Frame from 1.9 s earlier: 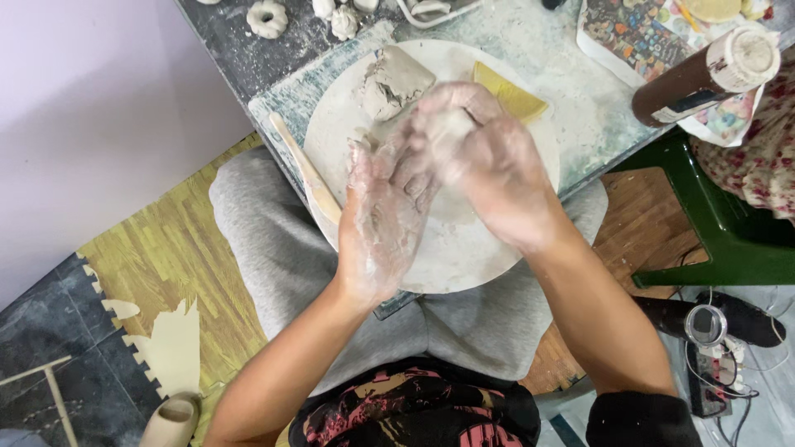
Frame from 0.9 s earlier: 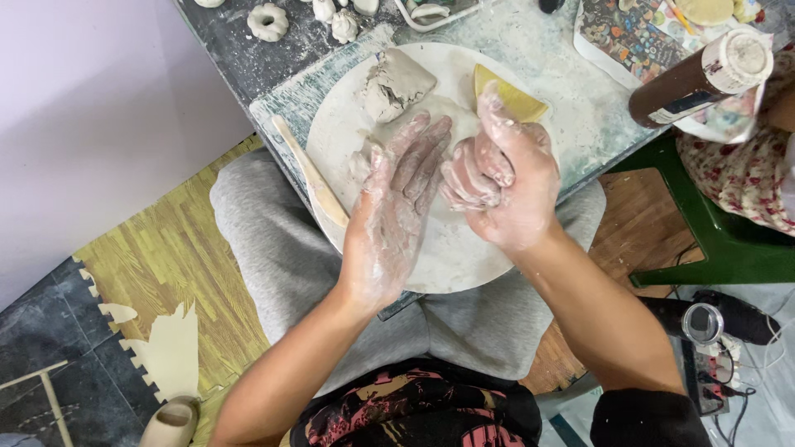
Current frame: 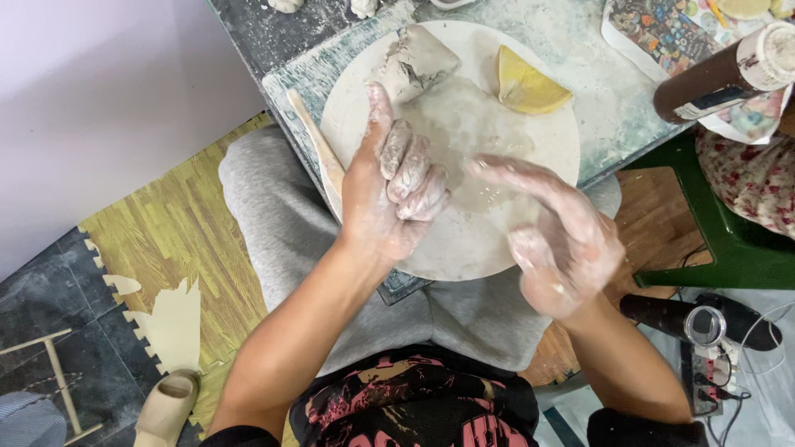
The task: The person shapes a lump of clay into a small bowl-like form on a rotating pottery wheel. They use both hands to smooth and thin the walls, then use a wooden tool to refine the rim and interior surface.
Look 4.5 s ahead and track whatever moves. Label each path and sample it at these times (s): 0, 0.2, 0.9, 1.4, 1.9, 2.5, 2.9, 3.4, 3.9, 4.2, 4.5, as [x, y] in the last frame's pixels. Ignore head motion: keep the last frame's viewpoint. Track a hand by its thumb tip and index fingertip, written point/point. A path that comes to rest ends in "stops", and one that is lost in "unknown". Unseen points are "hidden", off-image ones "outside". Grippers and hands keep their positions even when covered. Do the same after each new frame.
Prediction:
small smooth grey clay ball: hidden [436, 174] [433, 203] [440, 215] [447, 227] [446, 210] hidden hidden hidden hidden hidden
left hand: [365, 105]/[384, 173] [409, 105]/[455, 126] [403, 125]/[446, 78] [372, 97]/[433, 35] [306, 127]/[421, 44] [334, 137]/[448, 67] [336, 137]/[439, 91] [298, 119]/[427, 61] [315, 120]/[425, 84] [387, 116]/[459, 101] [395, 93]/[450, 99]
right hand: [518, 231]/[515, 172] [513, 154]/[508, 92] [411, 181]/[472, 66] [398, 233]/[429, 77] [397, 254]/[451, 90] [430, 382]/outside [408, 358]/[418, 187] [536, 181]/[462, 141] [592, 88]/[555, 164] [567, 136]/[502, 151] [410, 263]/[467, 116]

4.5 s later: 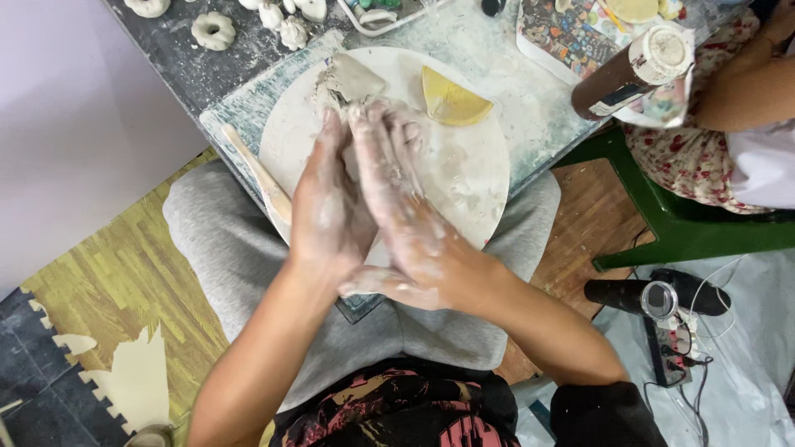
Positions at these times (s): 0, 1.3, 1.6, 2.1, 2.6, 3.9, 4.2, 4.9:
small smooth grey clay ball: hidden [411, 231] [411, 246] [400, 224] [398, 249] [337, 203] [343, 202] [341, 196]
round yellow sponge: [452, 98] [452, 98] [452, 98] [452, 98] [452, 98] [487, 103] [500, 106] [405, 181]
left hand: [320, 110]/[376, 110] [391, 248]/[406, 213] [394, 272]/[404, 233] [402, 257]/[400, 201] [407, 276]/[401, 240] [352, 221]/[336, 196] [367, 217]/[343, 191] [362, 206]/[329, 185]
right hand: [348, 271]/[382, 124] [410, 272]/[386, 193] [393, 276]/[372, 209] [382, 248]/[392, 198] [402, 271]/[402, 229] [494, 131]/[507, 106] [475, 114]/[477, 88] [427, 202]/[409, 180]

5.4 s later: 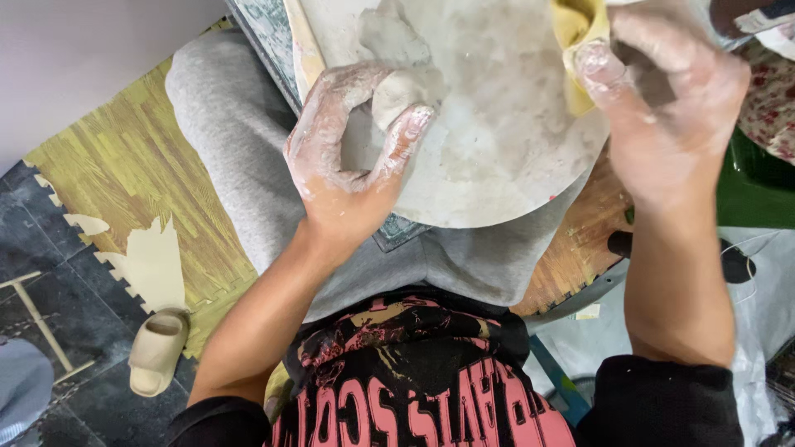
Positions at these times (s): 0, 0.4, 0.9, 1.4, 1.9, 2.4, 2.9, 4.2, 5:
small smooth grey clay ball: [404, 99] [405, 96] [401, 101] [399, 99] [400, 94] [396, 100] [396, 104] [383, 97] [362, 88]
round yellow sponge: [580, 50] [486, 107] [586, 28] [480, 116] [483, 121] [502, 140] [591, 56] outside outside
left hand: [423, 116]/[387, 84] [426, 114]/[389, 82] [425, 117]/[388, 84] [421, 115]/[390, 84] [423, 115]/[386, 82] [420, 116]/[386, 83] [422, 119]/[386, 87] [403, 111]/[377, 86] [380, 109]/[351, 78]
right hand: [577, 76]/[596, 20] [525, 103]/[545, 56] [659, 46]/[664, 14] [480, 182]/[468, 166] [490, 183]/[480, 76] [486, 177]/[476, 118] [561, 74]/[602, 51] [547, 11]/outside [588, 33]/outside

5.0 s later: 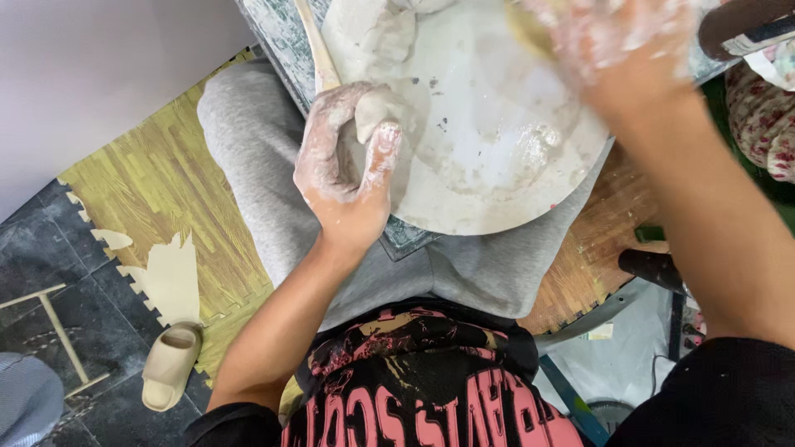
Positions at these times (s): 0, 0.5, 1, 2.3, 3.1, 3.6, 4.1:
small smooth grey clay ball: [378, 113] [422, 121] [442, 163] [469, 182] hidden hidden [496, 215]
round yellow sponge: [532, 27] [554, 124] [600, 38] [502, 66] stops
left hand: [393, 131]/[368, 104] [434, 140]/[415, 98] [453, 183]/[456, 138] [477, 191]/[489, 170] [496, 234]/[495, 175] [497, 223]/[502, 168] [471, 221]/[495, 207]
right hand: [585, 63]/[563, 1] [529, 130]/[578, 94] [606, 3]/outside [456, 193]/[512, 143] [464, 216]/[481, 173] [471, 204]/[490, 162] [468, 217]/[491, 161]

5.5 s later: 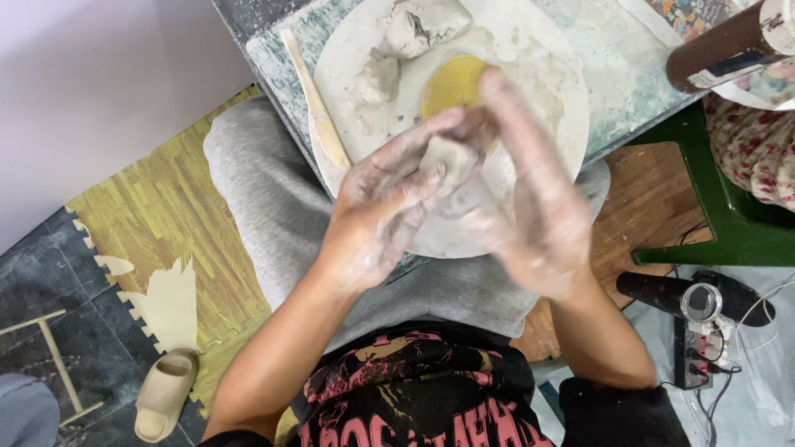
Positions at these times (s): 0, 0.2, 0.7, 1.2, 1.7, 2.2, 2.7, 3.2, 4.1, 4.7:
small smooth grey clay ball: [448, 163] [452, 152] [452, 228] [460, 247] [488, 225] [480, 219] [497, 190] [456, 195] [462, 216] [422, 194]
left hand: [426, 175]/[453, 125] [430, 143]/[469, 106] [354, 147]/[442, 68] [447, 231]/[454, 122] [477, 251]/[470, 191] [504, 230]/[473, 140] [499, 150]/[484, 153] [456, 232]/[452, 147] [450, 249]/[468, 206] [428, 223]/[439, 164]
right hand: [460, 199]/[500, 108] [513, 181]/[519, 114] [474, 249]/[495, 136] [674, 257]/[580, 29] [663, 232]/[593, 32] [750, 260]/outside [670, 148]/[612, 80] [466, 236]/[465, 160] [450, 240]/[457, 192] [429, 212]/[433, 174]

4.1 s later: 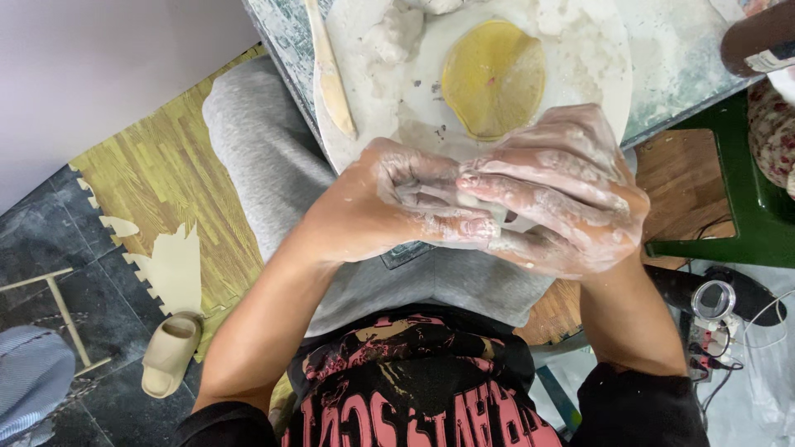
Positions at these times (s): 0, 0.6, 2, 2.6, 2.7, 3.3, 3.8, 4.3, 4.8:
small smooth grey clay ball: [482, 205] [439, 178] [460, 198] [463, 198] [471, 196] [465, 193] [464, 227] [465, 160] [479, 162]
left hand: [466, 240]/[488, 194] [445, 211]/[462, 145] [475, 226]/[476, 170] [469, 235]/[474, 174] [461, 230]/[469, 180] [461, 211]/[468, 160] [456, 256]/[470, 192] [475, 193]/[476, 142] [465, 245]/[459, 129]
right hand: [467, 230]/[480, 179] [444, 197]/[454, 157] [438, 211]/[446, 164] [441, 210]/[446, 167] [449, 223]/[462, 169] [435, 208]/[463, 152] [466, 275]/[439, 203] [482, 224]/[510, 140] [478, 182]/[509, 139]

